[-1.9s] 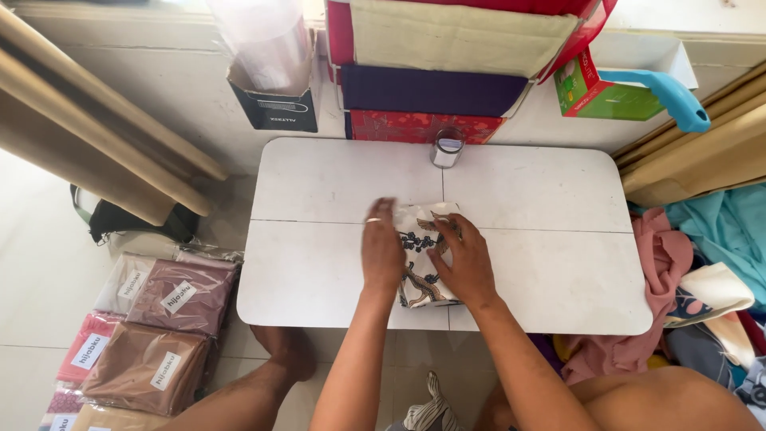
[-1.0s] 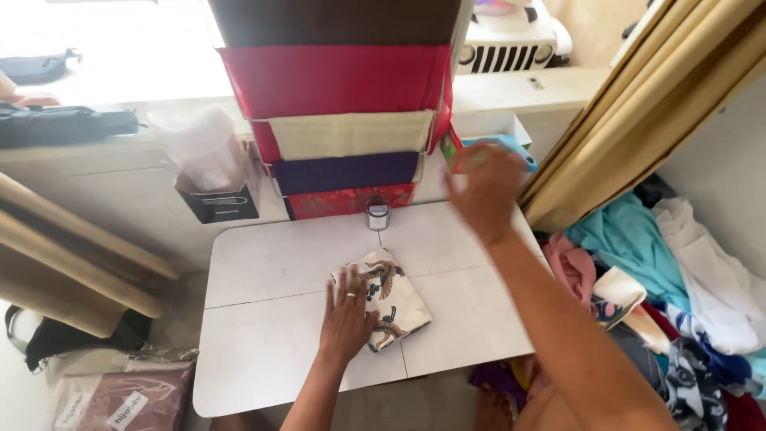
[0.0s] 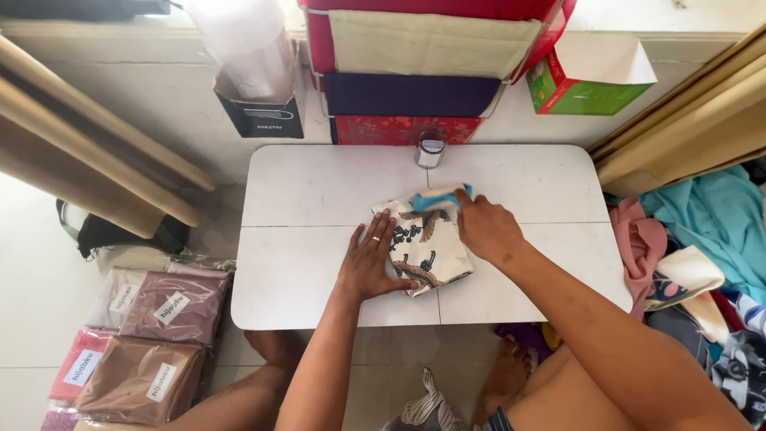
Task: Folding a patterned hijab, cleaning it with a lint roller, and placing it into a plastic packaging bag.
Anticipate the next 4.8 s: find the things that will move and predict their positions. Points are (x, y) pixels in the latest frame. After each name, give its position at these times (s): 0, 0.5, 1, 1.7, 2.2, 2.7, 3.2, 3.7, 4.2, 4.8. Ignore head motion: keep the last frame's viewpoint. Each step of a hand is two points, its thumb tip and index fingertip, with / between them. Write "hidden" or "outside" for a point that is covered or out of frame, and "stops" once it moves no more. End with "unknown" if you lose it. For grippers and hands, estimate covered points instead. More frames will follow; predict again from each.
blue-handled lint roller: (448, 198) (447, 211) (472, 248) (427, 276) (431, 275) (398, 247) (419, 197) (426, 193) (555, 85) (596, 82)
left hand: (422, 287)/(393, 219) (422, 285)/(391, 220) (404, 263)/(392, 218) (388, 248)/(392, 215) (359, 218)/(371, 204) (344, 220)/(342, 209) (375, 251)/(363, 223) (382, 242)/(385, 223) (403, 252)/(387, 223) (377, 242)/(362, 214)
right hand: (466, 214)/(461, 199) (471, 226)/(463, 212) (500, 250)/(483, 232) (456, 281)/(436, 266) (443, 294)/(437, 272) (401, 268)/(405, 245) (431, 198)/(412, 188) (447, 186)/(425, 180) (602, 117)/(600, 72) (564, 76)/(623, 39)

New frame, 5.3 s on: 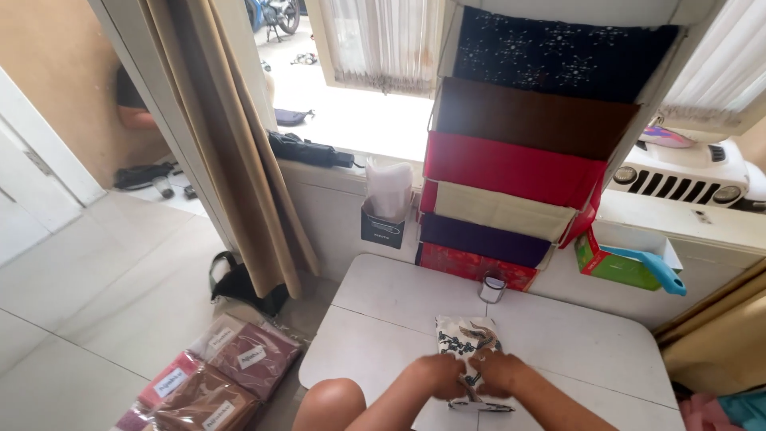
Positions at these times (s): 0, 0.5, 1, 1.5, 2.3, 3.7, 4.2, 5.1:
cream patterned hijab: (472, 357) (469, 356) (459, 351) (452, 351) (466, 362) (466, 362) (466, 362) (481, 359)
clear plastic packaging bag: hidden hidden hidden (321, 189) (431, 298) (481, 300) (447, 236) (389, 310)
left hand: (460, 394)/(454, 372) (465, 398)/(452, 383) (465, 380)/(462, 372) (459, 379)/(458, 374) (427, 273)/(432, 269) (458, 322)/(460, 322) (440, 281)/(443, 282) (419, 351)/(409, 325)
right hand: (479, 386)/(470, 357) (401, 240)/(399, 227) (376, 201)/(379, 197) (381, 163)/(377, 157) (500, 362)/(507, 322) (488, 326)/(486, 313) (515, 304)/(524, 284) (496, 375)/(510, 367)

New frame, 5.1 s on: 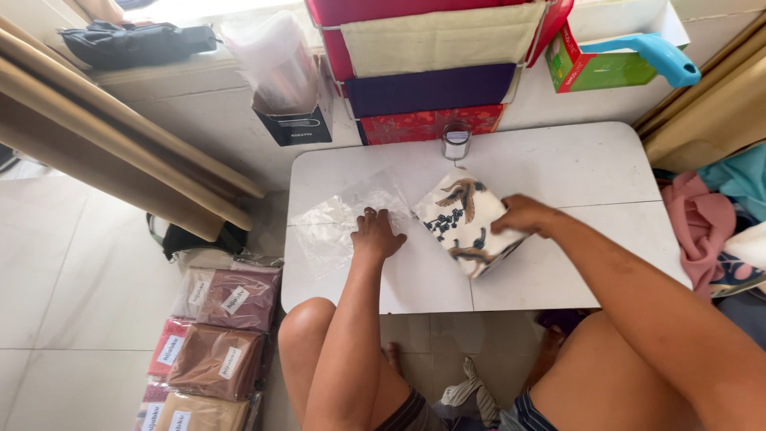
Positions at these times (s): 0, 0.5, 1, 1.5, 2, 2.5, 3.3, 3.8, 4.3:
cream patterned hijab: (468, 221) (515, 224) (487, 218) (479, 222) (475, 212) (456, 195) (436, 177) (441, 174) (448, 189)
left hand: (403, 238)/(384, 215) (466, 220)/(451, 191) (447, 218)/(433, 198) (440, 229)/(427, 197) (430, 220)/(424, 195) (425, 218)/(406, 168) (381, 185)/(383, 164) (378, 177)/(381, 164) (410, 203)/(394, 177)
right hand: (487, 232)/(498, 215) (547, 206)/(537, 183) (521, 179)/(526, 170) (520, 215)/(510, 191) (521, 205)/(513, 178) (526, 187)/(513, 175) (479, 180)/(489, 143) (497, 172)/(493, 143) (491, 213)/(493, 157)

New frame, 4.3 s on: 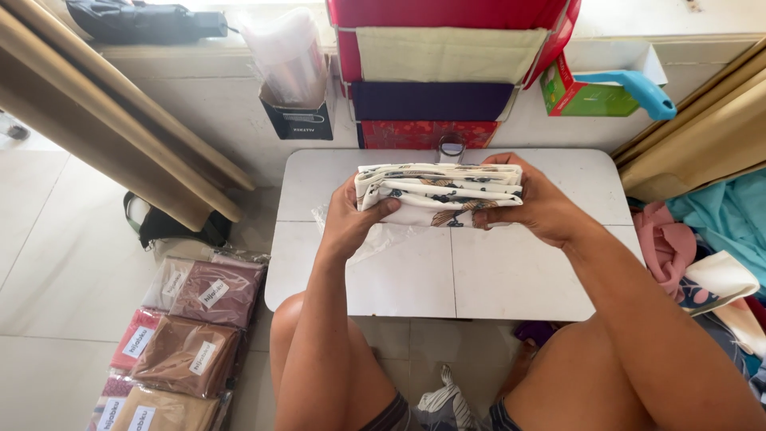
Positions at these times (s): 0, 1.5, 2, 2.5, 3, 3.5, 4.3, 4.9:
cream patterned hijab: (438, 195) (506, 211) (506, 249) (494, 248) (501, 245) (490, 247) (471, 232) (439, 235)
clear plastic packaging bag: (371, 233) (372, 214) (396, 230) (392, 231) (394, 229) (387, 222) (364, 183) (353, 216)
left hand: (401, 206)/(387, 180) (405, 211)/(399, 193) (430, 239)/(432, 231) (424, 236)/(423, 233) (432, 218)/(434, 216) (443, 221)/(445, 218) (386, 209)/(385, 209) (383, 221)/(422, 207)
right hand: (477, 221)/(483, 168) (504, 218)/(498, 199) (501, 260)/(492, 239) (493, 258)/(485, 236) (491, 245)/(492, 230) (477, 254)/(478, 234) (467, 245)/(468, 207) (440, 249)/(443, 189)

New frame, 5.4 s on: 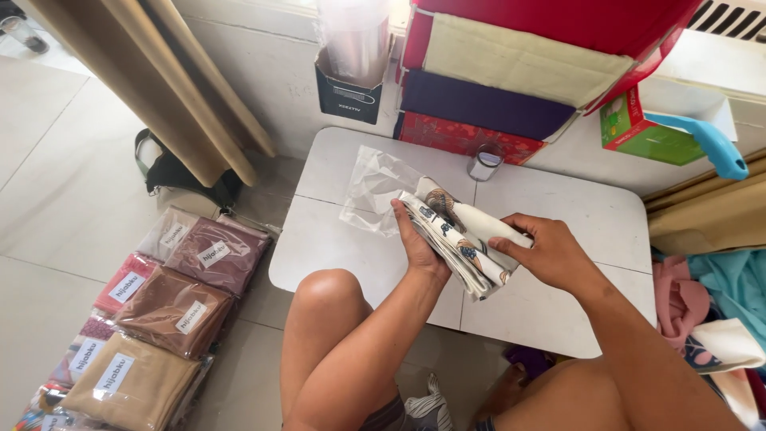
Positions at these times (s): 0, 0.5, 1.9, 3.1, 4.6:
cream patterned hijab: (461, 239) (473, 240) (471, 254) (459, 244) (438, 221)
clear plastic packaging bag: (385, 194) (400, 196) (442, 186) (425, 194) (420, 195)
left hand: (385, 204)/(426, 195) (422, 193)/(448, 199) (418, 203)/(447, 200) (414, 179)/(437, 202) (375, 190)/(415, 188)
right hand: (496, 241)/(501, 228) (477, 255)/(482, 219) (448, 283)/(448, 211) (482, 284)/(470, 258) (443, 266)/(452, 237)

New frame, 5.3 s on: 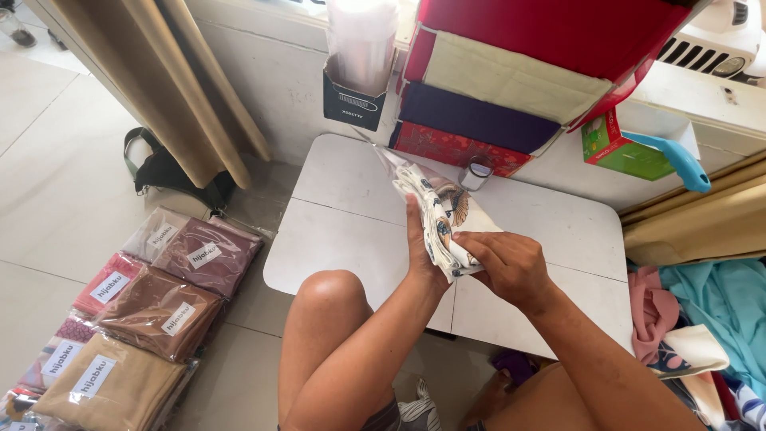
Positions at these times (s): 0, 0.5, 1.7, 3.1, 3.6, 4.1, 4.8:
cream patterned hijab: (443, 221) (450, 219) (521, 270) (512, 250) (523, 273) (523, 285) (522, 278)
clear plastic packaging bag: (421, 192) (432, 196) (498, 283) (500, 271) (519, 291) (517, 302) (509, 287)
left hand: (396, 191)/(431, 195) (432, 204)/(466, 201) (515, 290)/(505, 258) (489, 247)/(490, 218) (511, 287)/(512, 226) (503, 276)/(506, 265) (511, 293)/(510, 256)
right hand: (454, 263)/(458, 238) (462, 256)/(467, 231) (539, 242)/(536, 230) (547, 260)/(554, 231) (561, 261)/(565, 241) (566, 273)/(563, 257) (536, 275)/(538, 243)

